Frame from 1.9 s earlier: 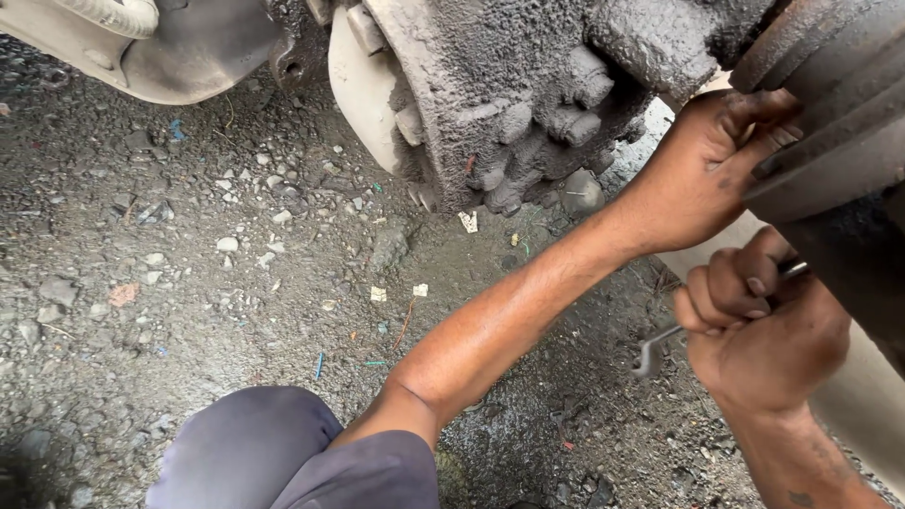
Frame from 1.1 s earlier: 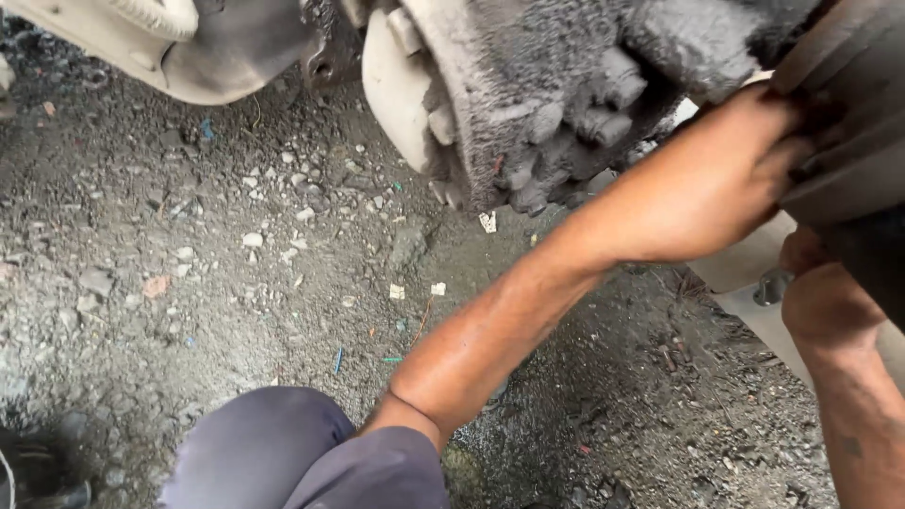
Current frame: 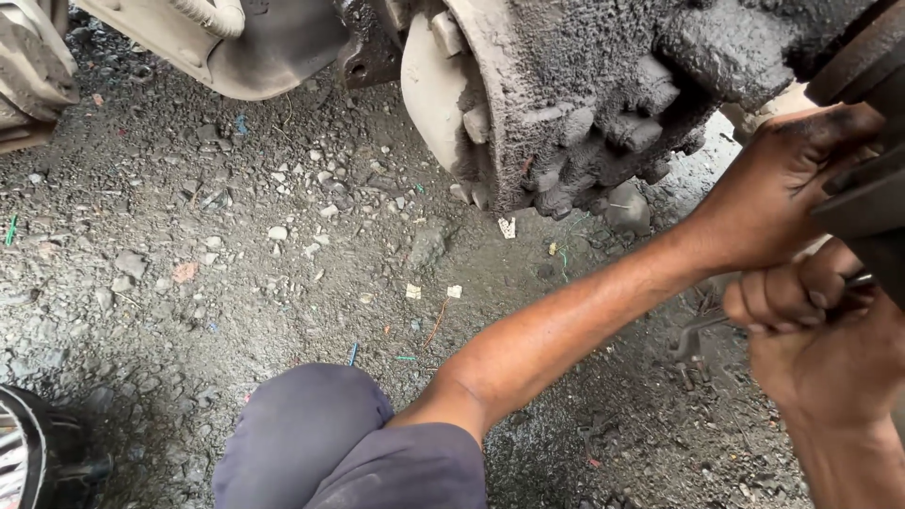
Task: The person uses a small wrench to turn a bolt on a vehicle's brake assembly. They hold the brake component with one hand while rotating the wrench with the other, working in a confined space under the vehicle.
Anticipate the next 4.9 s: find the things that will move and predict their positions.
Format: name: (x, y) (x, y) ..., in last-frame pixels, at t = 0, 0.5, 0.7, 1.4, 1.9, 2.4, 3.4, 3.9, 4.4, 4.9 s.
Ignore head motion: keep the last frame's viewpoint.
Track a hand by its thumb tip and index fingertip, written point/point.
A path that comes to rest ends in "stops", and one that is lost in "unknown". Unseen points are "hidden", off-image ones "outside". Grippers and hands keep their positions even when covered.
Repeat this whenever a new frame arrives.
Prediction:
silver offset ring wrench: (718, 320) (702, 311) (718, 324) (733, 321) (696, 363) (720, 364) (795, 310) (750, 319) (695, 353) (727, 363)
left hand: (894, 171)/(882, 181) (873, 157)/(900, 153) (869, 151)/(893, 145) (888, 163)/(881, 189) (876, 160)/(891, 162) (861, 165)/(874, 142) (813, 175)/(857, 137) (872, 182)/(889, 186) (873, 167)/(868, 177) (865, 168)/(888, 165)
right hand: outside/(827, 311) (897, 238)/(825, 308) (895, 238)/(833, 309) outside/(850, 324) outside/(846, 337) outside/(849, 341) (902, 256)/(852, 300) outside/(857, 319) outside/(838, 345) outside/(859, 357)

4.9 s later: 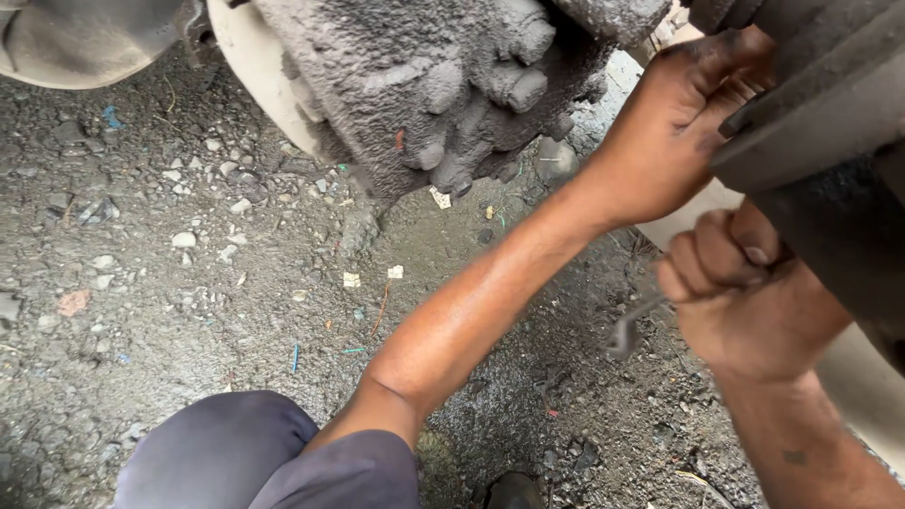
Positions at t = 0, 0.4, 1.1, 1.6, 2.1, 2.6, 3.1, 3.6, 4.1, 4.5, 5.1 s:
silver offset ring wrench: (653, 303) (730, 241) (647, 277) (687, 258) (651, 295) (683, 261) (718, 234) (624, 287) (621, 298) (643, 294) (671, 254)
left hand: (759, 81)/(781, 75) (738, 113)/(766, 85) (783, 87)/(757, 104) (733, 89)/(762, 69) (754, 77)/(774, 86) (740, 86)/(768, 62) (705, 97)/(738, 67) (761, 83)/(763, 86) (740, 78)/(762, 88) (729, 79)/(755, 72) (730, 87)/(757, 57)
right hand: (836, 203)/(770, 276) (835, 154)/(791, 217) (838, 192)/(766, 255) (796, 183)/(764, 234) (833, 198)/(764, 263) (812, 178)/(756, 228) (797, 163)/(764, 207) (769, 195)/(735, 255) (779, 199)/(737, 266) (804, 202)/(742, 255) (768, 161)/(722, 196)

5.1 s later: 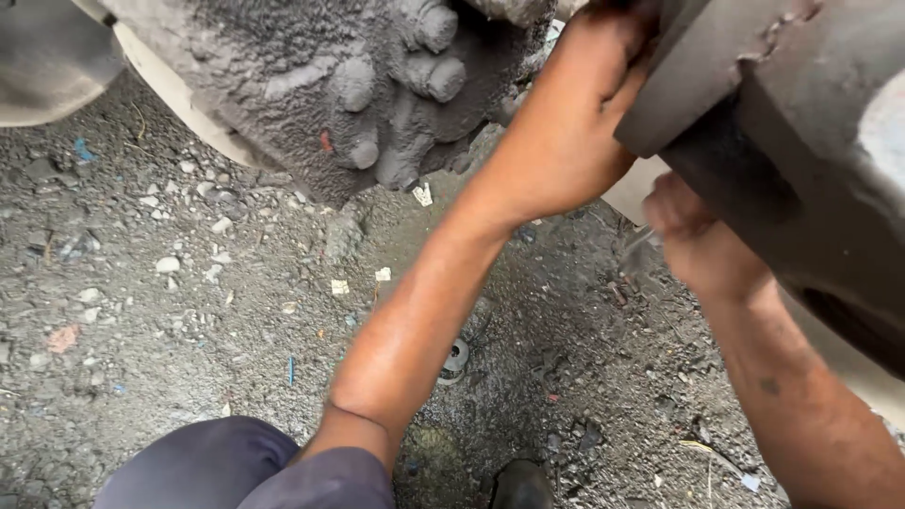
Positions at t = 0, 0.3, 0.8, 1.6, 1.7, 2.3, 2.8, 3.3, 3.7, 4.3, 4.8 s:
silver offset ring wrench: (645, 238) (602, 268) (633, 250) (626, 276) (625, 278) (636, 264) (621, 271) (642, 254) (638, 243) (629, 256) (650, 239)
left hand: (674, 61)/(700, 25) (714, 83)/(711, 32) (670, 66)/(696, 53) (716, 37)/(718, 71) (712, 35)/(723, 58) (672, 87)/(656, 118) (646, 116)/(629, 130) (703, 121)/(718, 116) (700, 141)/(716, 129) (698, 57)/(673, 118) (689, 63)/(673, 113)
right hand: (732, 131)/(691, 171) (718, 171)/(696, 223) (728, 162)/(691, 186) (805, 161)/(737, 236) (801, 162)/(736, 238) (747, 166)/(728, 226) (689, 214)/(698, 200) (684, 210)/(715, 170) (778, 182)/(731, 191) (727, 160)/(698, 168) (725, 140)/(702, 153)

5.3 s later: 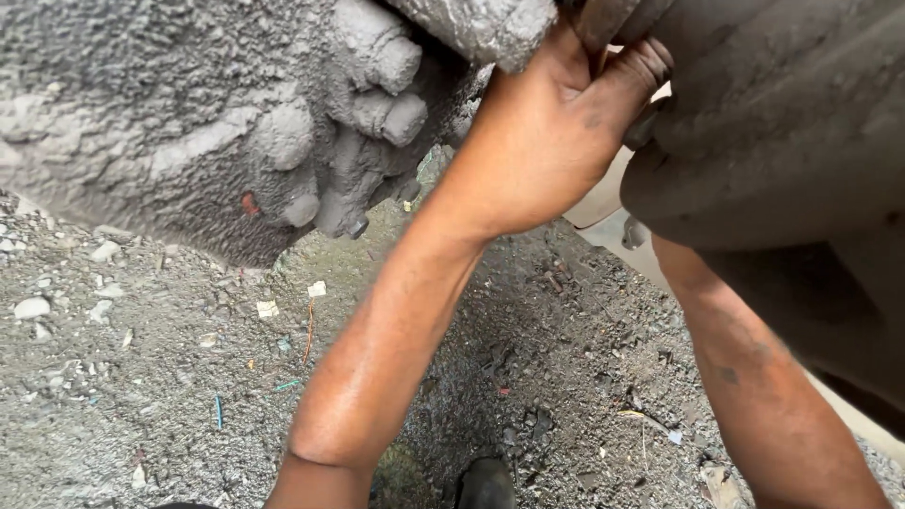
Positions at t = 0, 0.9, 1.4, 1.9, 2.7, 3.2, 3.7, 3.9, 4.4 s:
silver offset ring wrench: (636, 229) (572, 270) (587, 275) (608, 265) (615, 234) (585, 248) (576, 266) (574, 283) (573, 304)
left hand: (656, 57)/(678, 30) (676, 47)/(685, 81) (684, 47)/(688, 64) (674, 40)/(686, 36) (686, 39)/(698, 42) (691, 34)/(683, 63) (674, 31)/(691, 49) (676, 35)/(694, 42) (694, 24)/(699, 52)
right hand: (680, 109)/(659, 128) (736, 197)/(669, 255) (738, 204)/(686, 252) (717, 191)/(688, 240) (726, 176)/(699, 206) (751, 189)/(683, 229) (781, 186)/(680, 235) (783, 194)/(688, 243) (757, 202)/(699, 251)

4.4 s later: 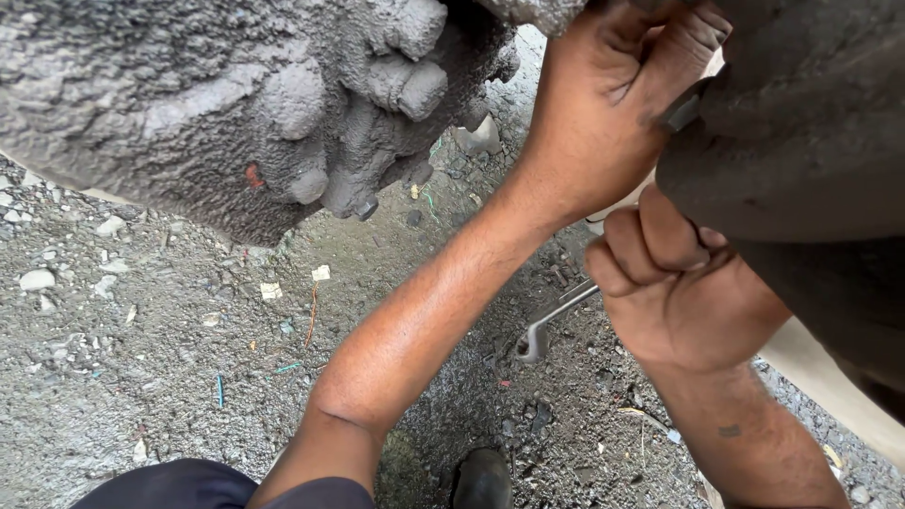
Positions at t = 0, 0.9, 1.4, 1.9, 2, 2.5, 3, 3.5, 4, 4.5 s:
left hand: (722, 10)/(724, 41) (738, 14)/(717, 71) (724, 13)/(710, 67) (719, 20)/(716, 64) (724, 19)/(721, 61) (721, 5)/(710, 73) outside/(666, 85) (702, 35)/(694, 83) (728, 15)/(714, 65) (725, 29)/(738, 36)
right hand: (775, 196)/(713, 244) (779, 196)/(717, 248) (797, 195)/(714, 249) (807, 194)/(718, 248) (806, 195)/(715, 247) (802, 196)/(721, 253) (802, 200)/(706, 255) (804, 192)/(710, 259) (808, 188)/(723, 254) (805, 168)/(728, 239)

